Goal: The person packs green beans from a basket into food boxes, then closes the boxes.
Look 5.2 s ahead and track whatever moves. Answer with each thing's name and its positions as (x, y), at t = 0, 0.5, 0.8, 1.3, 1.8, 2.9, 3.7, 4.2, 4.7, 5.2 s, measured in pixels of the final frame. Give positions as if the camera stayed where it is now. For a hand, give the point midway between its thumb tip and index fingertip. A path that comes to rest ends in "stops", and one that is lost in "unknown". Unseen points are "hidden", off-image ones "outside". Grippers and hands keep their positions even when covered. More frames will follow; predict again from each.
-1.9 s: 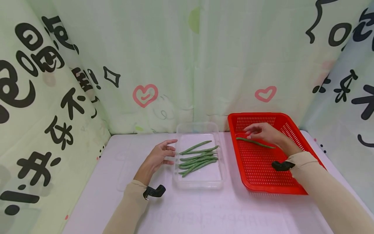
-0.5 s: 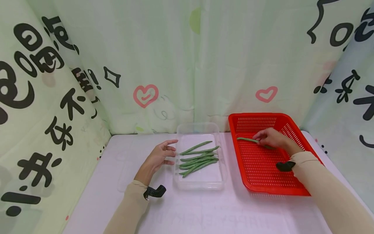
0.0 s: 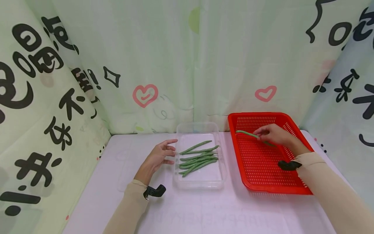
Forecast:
green bean: (256, 136) (255, 133) (256, 131) (247, 130) (234, 133) (205, 140) (200, 152) (200, 152) (200, 152) hidden
right hand: (259, 137) (258, 134) (260, 132) (250, 131) (238, 134) (212, 140) (216, 137) (219, 140) (218, 149) (207, 157)

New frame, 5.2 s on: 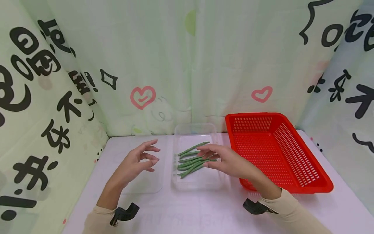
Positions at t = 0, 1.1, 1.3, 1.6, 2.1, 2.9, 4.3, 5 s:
translucent plastic box lid: (140, 164) (140, 164) (140, 164) (140, 164) (140, 164) (141, 164) (153, 149) (169, 139)
left hand: (164, 150) (145, 155) (140, 157) (130, 161) (122, 169) (126, 171) (136, 160) (156, 154)
right hand: (204, 157) (189, 155) (188, 157) (189, 155) (185, 155) (180, 156) (181, 152) (192, 140)

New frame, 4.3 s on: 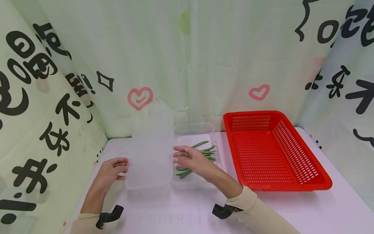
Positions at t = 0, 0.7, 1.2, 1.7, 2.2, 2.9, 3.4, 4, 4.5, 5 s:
translucent plastic box lid: (151, 150) (167, 140) (182, 135) (193, 136) (197, 133) (194, 128) (191, 129) (188, 134) (190, 143) (193, 151)
left hand: (135, 162) (154, 155) (167, 148) (186, 124) (199, 113) (195, 110) (184, 109) (170, 119) (168, 134) (166, 135)
right hand: (179, 152) (189, 140) (199, 129) (200, 128) (202, 126) (200, 125) (215, 128) (220, 133) (224, 135) (227, 136)

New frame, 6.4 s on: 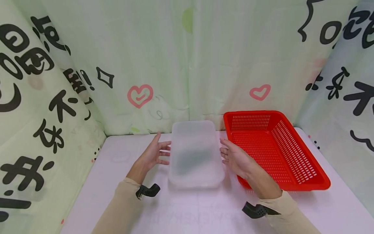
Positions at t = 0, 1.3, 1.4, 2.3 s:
left hand: (173, 136) (176, 137) (176, 137) (186, 135)
right hand: (225, 139) (222, 140) (222, 140) (207, 137)

